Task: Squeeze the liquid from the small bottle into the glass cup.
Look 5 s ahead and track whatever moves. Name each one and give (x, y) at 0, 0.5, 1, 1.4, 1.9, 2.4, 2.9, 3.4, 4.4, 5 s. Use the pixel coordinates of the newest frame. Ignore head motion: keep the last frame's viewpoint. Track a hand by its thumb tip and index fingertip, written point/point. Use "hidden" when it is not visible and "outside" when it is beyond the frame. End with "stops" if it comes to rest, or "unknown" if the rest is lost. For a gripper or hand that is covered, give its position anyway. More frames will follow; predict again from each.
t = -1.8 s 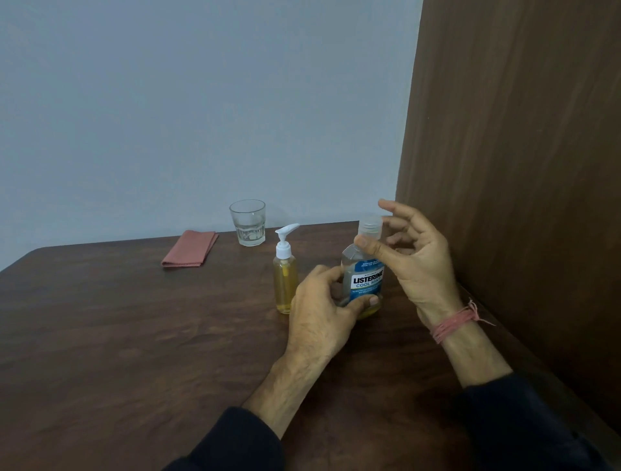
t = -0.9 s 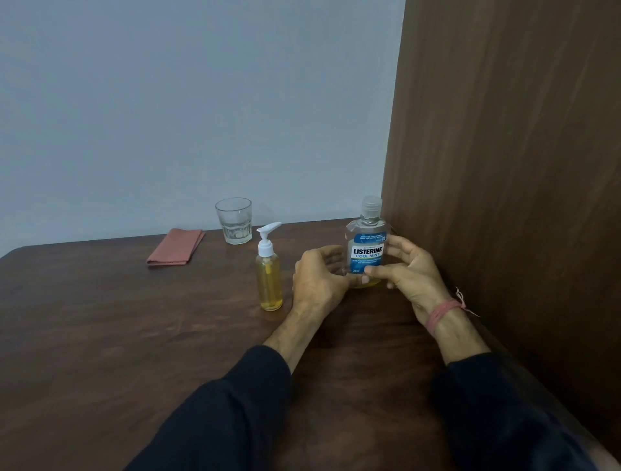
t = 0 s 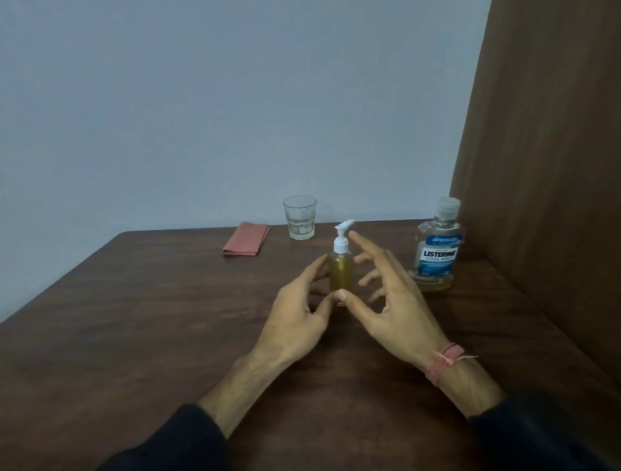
small pump bottle of yellow liquid: (341, 271) (363, 267) (361, 267) (368, 274) (372, 284) stops
clear glass cup: (301, 218) (301, 218) (303, 213) (319, 240) (320, 282) stops
left hand: (339, 295)/(333, 251) (319, 259)/(316, 237) (323, 216)/(284, 205) (339, 248)/(318, 231) (335, 311)/(321, 265) (337, 305)/(315, 264) (340, 306)/(317, 263) (338, 305)/(318, 264) (340, 307)/(320, 265) (343, 299)/(313, 264)
right hand: (341, 296)/(354, 234) (350, 278)/(367, 217) (346, 277)/(371, 222) (350, 280)/(370, 237) (357, 279)/(362, 246) (358, 277)/(358, 251) (357, 274)/(358, 248) (356, 277)/(355, 251) (355, 278)/(352, 254) (358, 280)/(371, 242)

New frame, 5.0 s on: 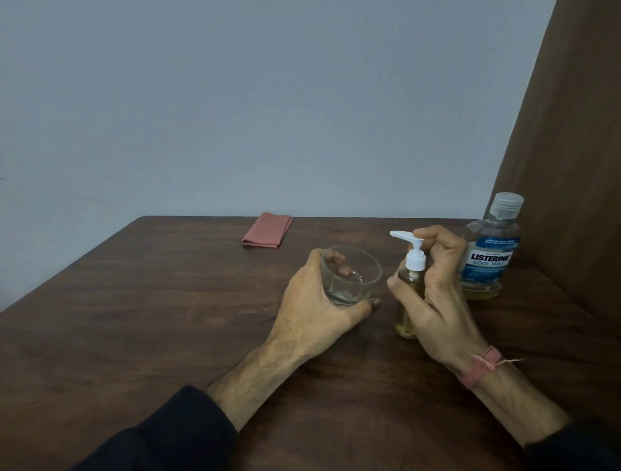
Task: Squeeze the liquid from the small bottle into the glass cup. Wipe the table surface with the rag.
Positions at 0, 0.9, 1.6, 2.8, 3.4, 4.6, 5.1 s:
Listerine mouthwash bottle: (489, 253) (489, 253) (489, 253) (489, 253) (489, 253) (486, 252) (465, 232)
small pump bottle of yellow liquid: (412, 285) (413, 286) (402, 277) (374, 209) (371, 200) stops
clear glass cup: (350, 278) (339, 279) (343, 275) (329, 211) (330, 203) (324, 205) (324, 205)
left hand: (375, 301)/(342, 260) (376, 300)/(318, 241) (338, 284)/(349, 266) (318, 214)/(327, 204) (319, 207)/(328, 194) (462, 303)/(450, 262) (452, 258)/(440, 237)
right hand: (395, 280)/(415, 237) (398, 281)/(411, 230) (391, 287)/(398, 225) (375, 209)/(379, 177) (372, 195)/(377, 169) (489, 308)/(515, 270) (465, 270)/(474, 253)

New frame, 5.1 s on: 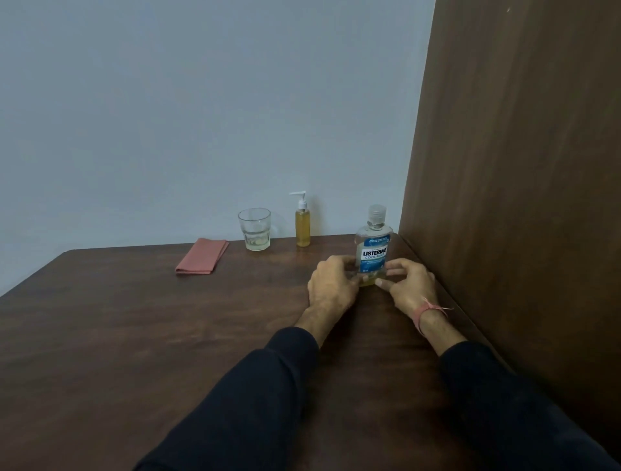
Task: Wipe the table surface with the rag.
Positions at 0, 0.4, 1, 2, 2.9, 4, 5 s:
Listerine mouthwash bottle: (373, 250) (360, 222) (358, 215) stops
folded pink rag: (202, 256) (202, 256) (202, 256) (202, 256) (272, 309) (362, 408) (320, 444)
left hand: (364, 273)/(355, 254) (352, 241)/(345, 231) (351, 246)/(334, 226) (182, 273)/(170, 264) (258, 310)/(253, 313) (254, 318)/(244, 310) (257, 324)/(248, 322)
right hand: (376, 282)/(382, 267) (361, 249)/(369, 240) (360, 244)/(374, 232) (225, 292)/(221, 268) (288, 325)/(262, 312) (310, 457)/(318, 386) outside/(303, 430)

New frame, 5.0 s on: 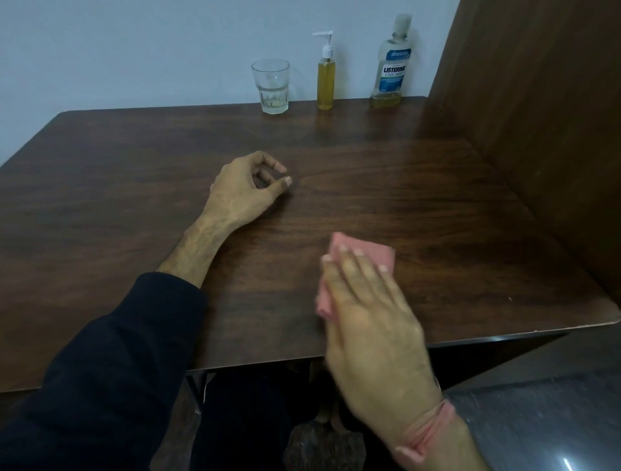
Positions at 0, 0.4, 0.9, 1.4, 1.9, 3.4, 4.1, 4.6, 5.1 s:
folded pink rag: (358, 268) (361, 257) (429, 246) (389, 260) (322, 270) (426, 233) (411, 162) (272, 155) (351, 133)
left hand: (289, 178)/(280, 177) (290, 180)/(281, 178) (291, 181)/(282, 178) (293, 182)/(283, 178) (294, 181)/(284, 178) (297, 177)/(285, 169) (276, 162)/(265, 155) (245, 144)/(238, 144) (250, 143)/(243, 146)
right hand: (346, 303)/(345, 255) (316, 292)/(331, 246) (385, 264)/(402, 229) (370, 290)/(372, 255) (283, 312)/(294, 259) (370, 244)/(398, 206) (381, 167)/(404, 147) (256, 181)/(250, 156) (318, 133)/(328, 123)

